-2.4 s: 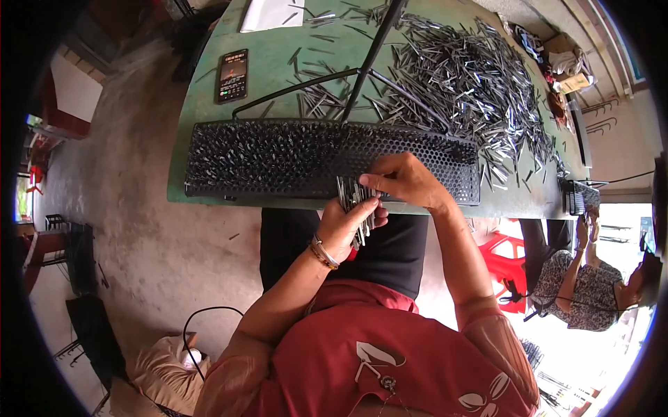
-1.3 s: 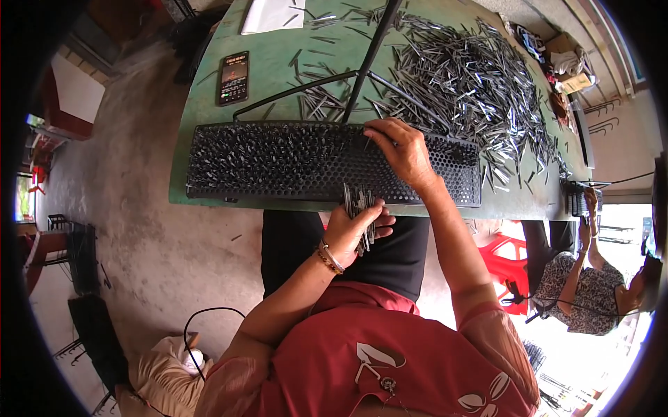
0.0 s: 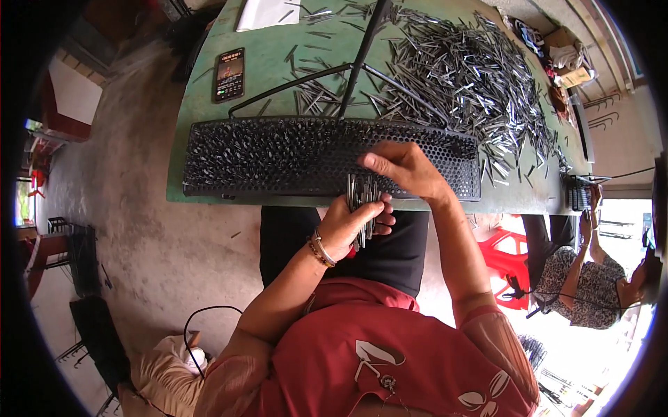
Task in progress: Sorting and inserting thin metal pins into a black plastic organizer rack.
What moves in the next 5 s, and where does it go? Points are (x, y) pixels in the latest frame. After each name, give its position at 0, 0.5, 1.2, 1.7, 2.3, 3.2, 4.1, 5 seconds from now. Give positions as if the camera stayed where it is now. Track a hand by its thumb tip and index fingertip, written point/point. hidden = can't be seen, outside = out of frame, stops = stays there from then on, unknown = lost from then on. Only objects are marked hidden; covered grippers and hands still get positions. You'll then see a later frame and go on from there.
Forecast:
right hand: (369, 159)/(370, 162) (378, 178)/(380, 186) (401, 124)/(401, 133) (398, 116)/(401, 113) (385, 129)/(387, 122) (385, 135)/(386, 124) (403, 125)/(404, 110) (399, 136)/(398, 125)

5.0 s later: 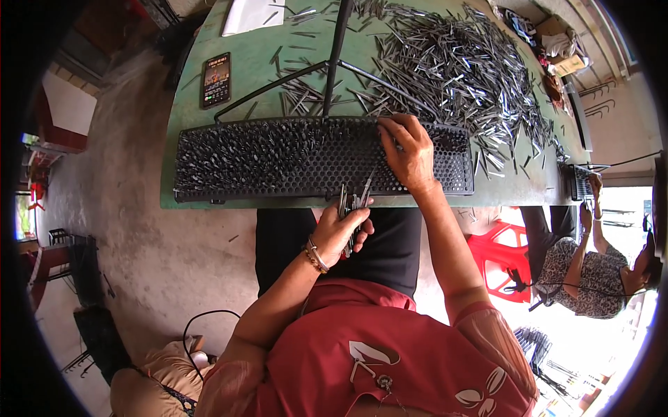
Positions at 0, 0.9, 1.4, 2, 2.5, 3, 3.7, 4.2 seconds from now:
bundle of thin metal pins: (352, 214) (365, 209) (366, 211) (366, 211) (374, 211) stops
left hand: (366, 210)/(372, 205) (381, 206)/(389, 205) (381, 207)/(389, 204) (383, 209)/(389, 201) (390, 205)/(397, 204) (389, 206)/(395, 206) (392, 201)/(397, 199) (392, 207)/(397, 204)
right hand: (385, 132)/(384, 120) (409, 131)/(408, 121) (389, 128)/(392, 115) (388, 139)/(389, 126) (413, 124)/(413, 121) (395, 132)/(395, 121) (423, 123)/(421, 126) (417, 127)/(417, 119)

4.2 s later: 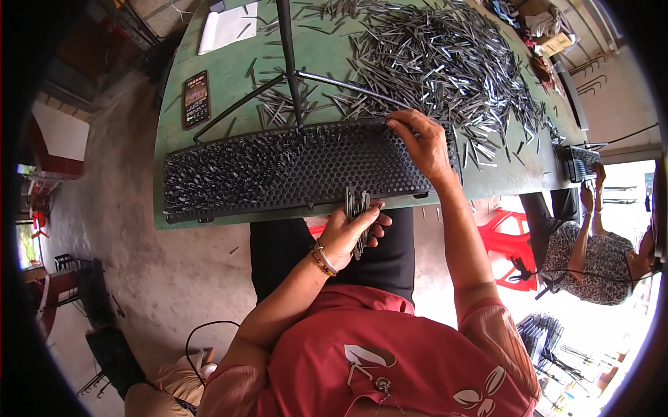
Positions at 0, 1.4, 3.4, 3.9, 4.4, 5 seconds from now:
right hand: (394, 125)/(394, 117) (393, 131)/(392, 125) (385, 131)/(384, 122) (390, 130)/(388, 118) (386, 134)/(377, 120) (388, 136)/(382, 123)

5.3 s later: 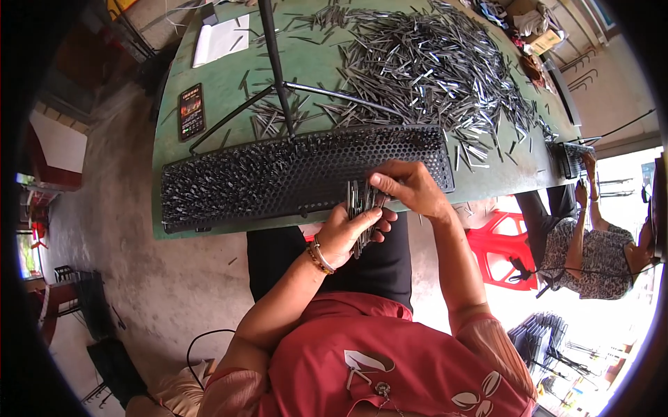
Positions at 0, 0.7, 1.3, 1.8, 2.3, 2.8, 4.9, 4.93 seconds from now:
bundle of thin metal pins: (363, 214) (363, 211) (356, 215) (359, 218) (352, 227) (372, 220) (324, 220) (325, 220)
left hand: (378, 211)/(385, 204) (378, 195)/(385, 198) (366, 193)/(375, 197) (374, 210)/(381, 207) (368, 222)/(377, 219) (385, 214)/(392, 212) (333, 207)/(345, 205) (332, 207)/(344, 205)
right hand: (376, 178)/(376, 175) (391, 160)/(389, 167) (392, 161)/(387, 157) (392, 135)/(391, 126) (372, 178)/(367, 169) (396, 128)/(397, 110) (336, 134)/(338, 126) (337, 134)/(339, 125)

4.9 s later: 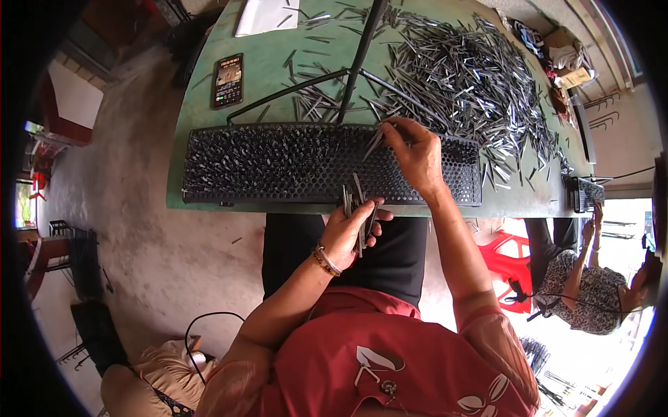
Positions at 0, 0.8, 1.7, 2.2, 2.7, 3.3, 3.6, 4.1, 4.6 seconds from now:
bundle of thin metal pins: (358, 214) (357, 216) (358, 216) (362, 212) (370, 220) (378, 219) (379, 220) (376, 219) (379, 211)
left hand: (368, 203)/(379, 202) (370, 208)/(378, 208) (372, 209)/(380, 209) (378, 201)/(388, 198) (381, 210)/(387, 214) (396, 210)/(400, 212) (396, 218)/(403, 218) (389, 216)/(397, 213) (393, 208)/(401, 207)
right hand: (386, 131)/(388, 123) (383, 134)/(385, 126) (373, 147)/(373, 133) (391, 152)/(390, 138) (384, 145)/(384, 133) (402, 147)/(404, 140) (391, 140)/(392, 131) (387, 150)/(391, 139) (408, 170)/(405, 172)

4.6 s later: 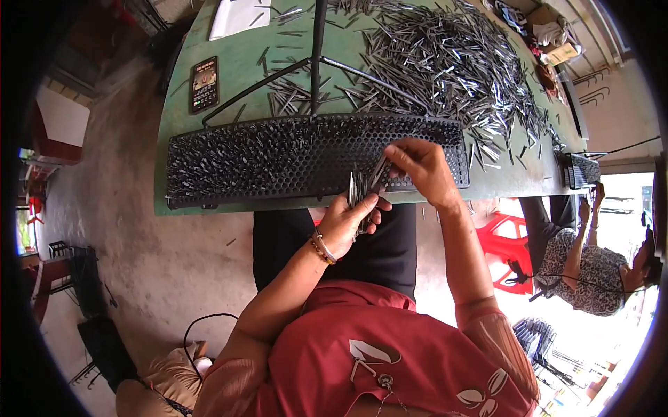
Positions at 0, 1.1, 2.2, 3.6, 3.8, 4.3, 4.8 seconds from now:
bundle of thin metal pins: (361, 200) (354, 196) (352, 198) (342, 202) (343, 201) (346, 209) (347, 210)
left hand: (375, 196)/(384, 194) (364, 183)/(371, 187) (365, 190)/(375, 192) (355, 199)/(366, 196) (352, 196)/(365, 188) (357, 201)/(366, 202) (356, 203)/(368, 204)
right hand: (387, 155)/(385, 158) (400, 129)/(399, 126) (382, 141)/(382, 131) (333, 139)/(334, 130) (342, 164)/(344, 167) (337, 124)/(339, 117) (329, 138)/(327, 126)

